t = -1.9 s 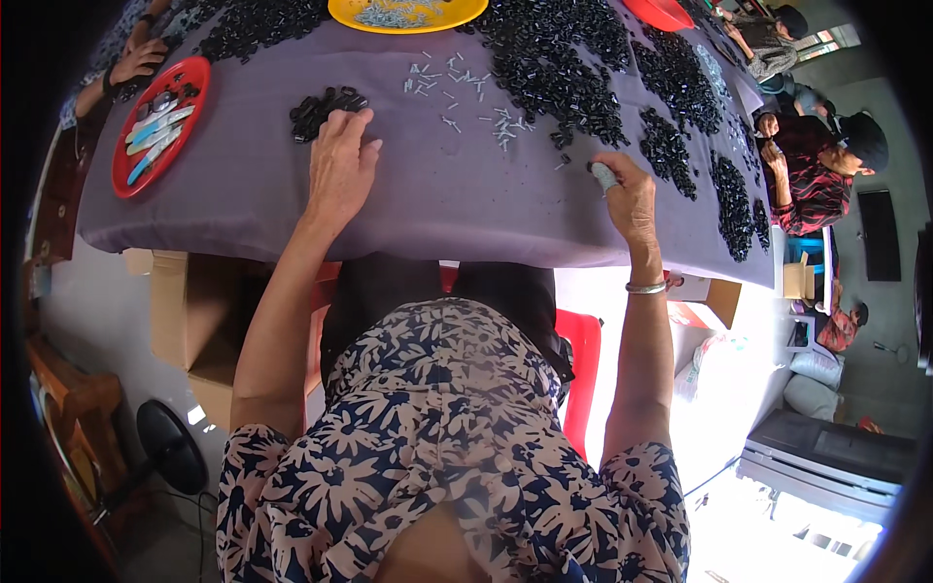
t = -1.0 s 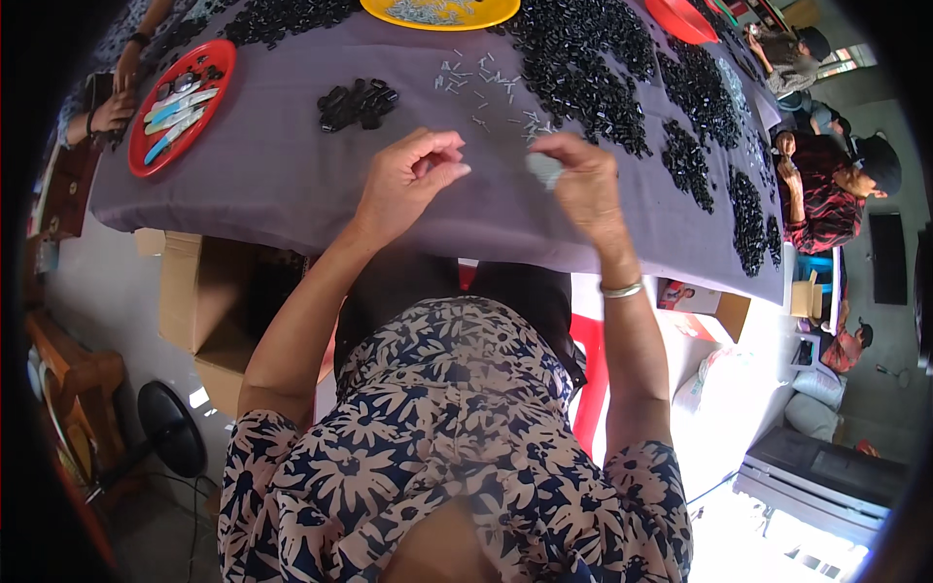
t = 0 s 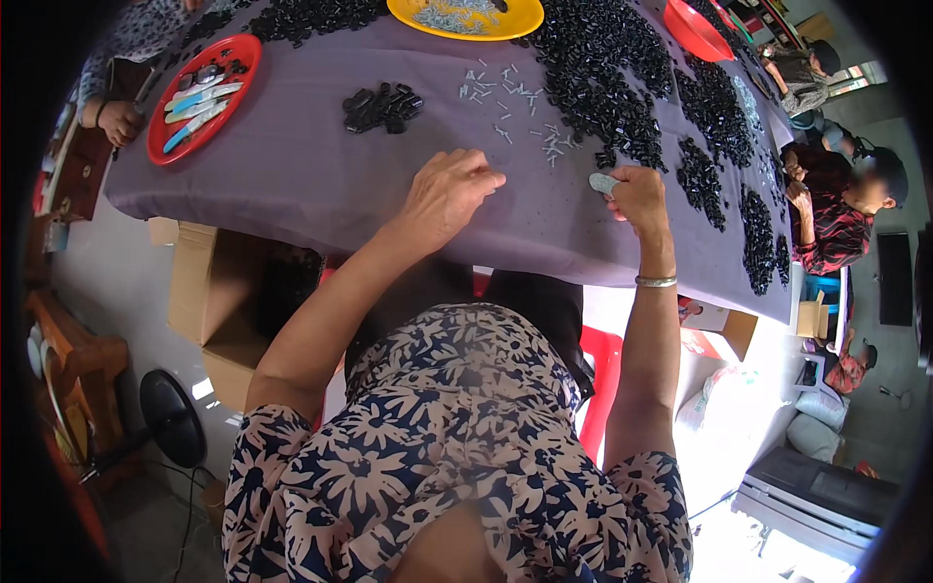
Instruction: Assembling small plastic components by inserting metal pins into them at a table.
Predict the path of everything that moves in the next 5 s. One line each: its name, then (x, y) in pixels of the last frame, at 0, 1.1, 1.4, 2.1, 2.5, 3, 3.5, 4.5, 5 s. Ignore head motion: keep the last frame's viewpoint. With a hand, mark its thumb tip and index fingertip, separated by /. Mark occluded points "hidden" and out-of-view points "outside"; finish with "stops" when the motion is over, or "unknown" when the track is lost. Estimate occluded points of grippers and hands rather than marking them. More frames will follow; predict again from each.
left hand: (483, 190)/(494, 180) (484, 181)/(481, 172) stops
right hand: (613, 183)/(602, 180) (496, 171)/(492, 160) (508, 173)/(496, 162) (511, 169)/(501, 161) (507, 172)/(502, 166) (497, 162)/(498, 155) (495, 167)/(493, 159) (581, 174)/(575, 152) (635, 191)/(638, 182)

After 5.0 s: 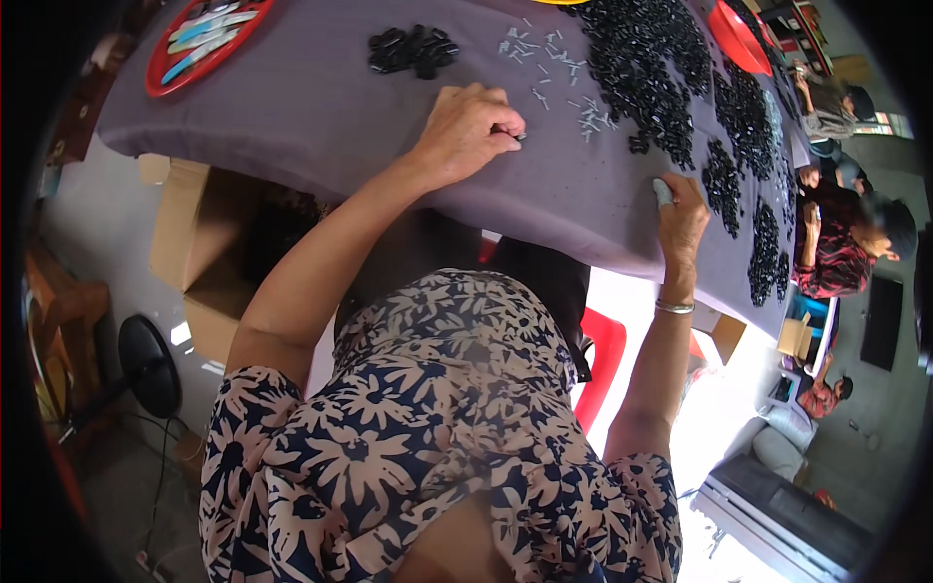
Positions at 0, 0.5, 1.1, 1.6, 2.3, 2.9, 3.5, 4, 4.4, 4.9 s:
small black plastic piece: (520, 137) (525, 140) (513, 133) (519, 140) (497, 116) hidden hidden hidden hidden hidden
small black plastic piece: (657, 178) (536, 131) (513, 130) (515, 138) hidden hidden hidden hidden hidden hidden
small black plastic piece: hidden hidden hidden hidden hidden hidden (643, 167) (605, 150) (564, 135) (509, 127)
left hand: (512, 141)/(512, 133) (516, 145)/(516, 138) (514, 142)/(510, 132) (519, 145)/(532, 120) (488, 113)/(496, 97) (480, 113)/(485, 99) (477, 94)/(470, 90) (486, 89)/(446, 121) (506, 125)/(505, 111) (502, 125)/(508, 117)
right hand: (659, 183)/(664, 174) (544, 137)/(545, 123) (530, 134)/(524, 122) (527, 143)/(529, 140) (519, 149)/(525, 146) (643, 143)/(645, 131) (663, 175)/(663, 165) (644, 174)/(644, 166) (564, 146)/(571, 133) (509, 137)/(515, 116)

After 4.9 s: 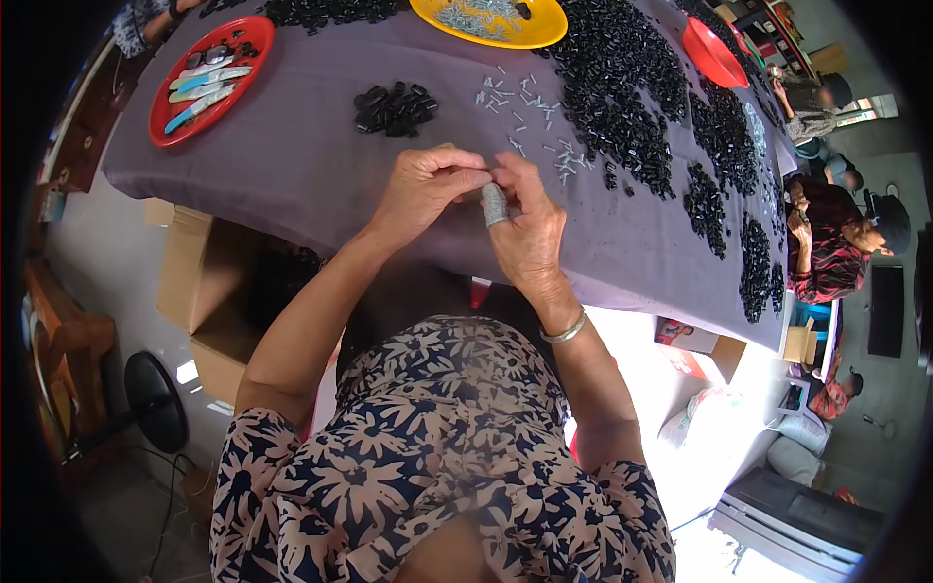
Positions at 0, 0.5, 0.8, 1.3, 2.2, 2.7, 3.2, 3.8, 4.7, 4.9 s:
small black plastic piece: (630, 191) (630, 191) (630, 191) (630, 191) (630, 191) (630, 191) (630, 191) (601, 184) (542, 174) (510, 173)
small metal pin: hidden hidden (540, 145) (521, 171) (509, 177) hidden hidden hidden hidden hidden
left hand: (482, 176)/(487, 168) (486, 189)/(489, 179) (488, 187)/(495, 177) (488, 183)/(494, 171) (502, 191)/(499, 183) (494, 191)/(488, 180) (485, 189)/(480, 179) (487, 188)/(487, 179) (495, 190)/(496, 185) (497, 192)/(495, 184)
right hand: (489, 187)/(493, 167) (556, 147)/(551, 137) (548, 154)/(546, 147) (529, 169)/(527, 166) (510, 179)/(513, 173) (511, 178)/(508, 170) (501, 178)/(500, 171) (565, 186)/(563, 168) (557, 182)/(558, 169) (517, 175)/(520, 165)

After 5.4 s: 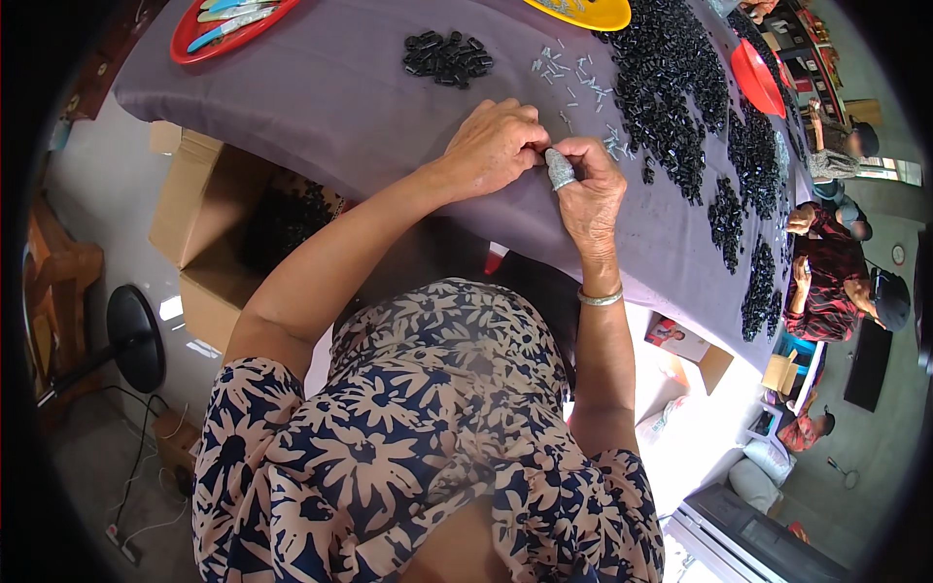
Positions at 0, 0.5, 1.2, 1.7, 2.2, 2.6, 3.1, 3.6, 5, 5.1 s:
left hand: (538, 159)/(539, 150) (530, 152)/(541, 142) (535, 162)/(554, 122) (536, 157)/(548, 128) (468, 82)/(469, 66) (478, 102)/(481, 86) (479, 100)/(481, 86) (478, 102)/(478, 89) (490, 102)/(490, 92) (501, 106)/(503, 89)
right hand: (553, 155)/(557, 148) (551, 156)/(558, 151) (543, 154)/(549, 156) (540, 151)/(545, 159) (662, 192)/(665, 186) (651, 159)/(656, 151) (633, 127)/(636, 116) (671, 193)/(676, 178) (666, 157)/(664, 153) (641, 151)/(640, 145)

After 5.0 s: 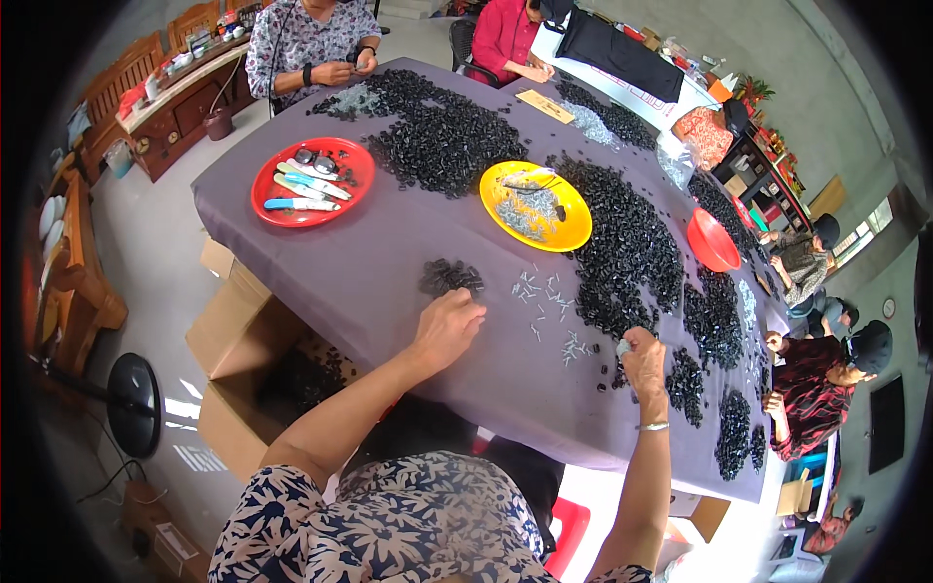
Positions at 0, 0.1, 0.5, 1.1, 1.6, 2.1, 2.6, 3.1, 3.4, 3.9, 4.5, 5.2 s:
small metal pin: hidden hidden hidden hidden hidden hidden hidden hidden hidden hidden (548, 335) (529, 352)
left hand: (483, 317)/(483, 310) (491, 320)/(492, 308) (514, 360)/(520, 343) (505, 352)/(511, 340) (503, 358)/(511, 345) (505, 364)/(516, 350) (499, 353)/(508, 346) (508, 374)/(509, 368) (504, 360)/(509, 353) stops
right hand: (626, 346)/(624, 342) (602, 345)/(600, 341) (516, 365)/(514, 355) (516, 353)/(516, 345) (520, 358)/(516, 350) (513, 364)/(514, 359) (548, 338)/(551, 329) (551, 347)/(552, 342) (548, 344)/(549, 339) (574, 351)/(572, 349) (557, 338)/(552, 328) (535, 356)/(534, 347)

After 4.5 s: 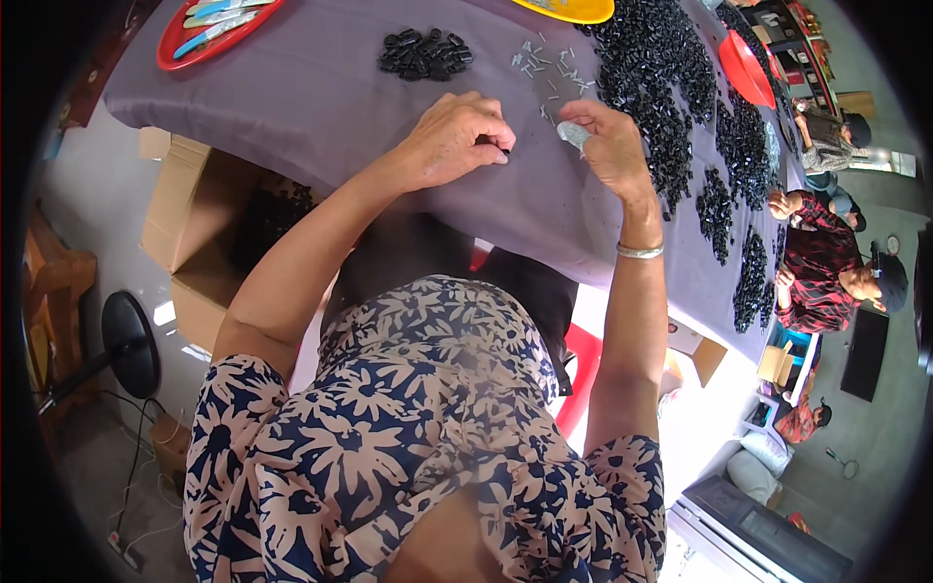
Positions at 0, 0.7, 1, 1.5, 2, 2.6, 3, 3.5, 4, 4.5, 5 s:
small black plastic piece: (506, 152) (511, 150) (513, 147) (507, 146) (486, 140) (504, 153) (517, 157) (516, 151) (517, 150) (519, 159) (511, 157)
small black plastic piece: (631, 193) (631, 193) (631, 193) (631, 193) (631, 193) (628, 189) (619, 181) (606, 168) (522, 144) (522, 158) hidden
small metal pin: (557, 122) (535, 141) (517, 144) hidden hidden hidden hidden hidden hidden hidden hidden
left hand: (499, 158)/(500, 151) (506, 157)/(502, 149) (507, 158)/(503, 148) (505, 156)/(506, 145) (494, 150)/(493, 139) (500, 157)/(501, 149) (510, 160)/(518, 153) (508, 158)/(510, 148) (512, 160)/(510, 151) (516, 171)/(505, 160) (510, 170)/(506, 161)
right hand: (569, 127)/(562, 114) (542, 147)/(540, 136) (529, 150)/(522, 135) (529, 147)/(512, 121) (514, 141)/(516, 120) (635, 195)/(638, 181) (627, 205)/(635, 196) (602, 176)/(607, 172) (540, 153)/(530, 136) (533, 161)/(527, 150) (517, 160)/(525, 153)

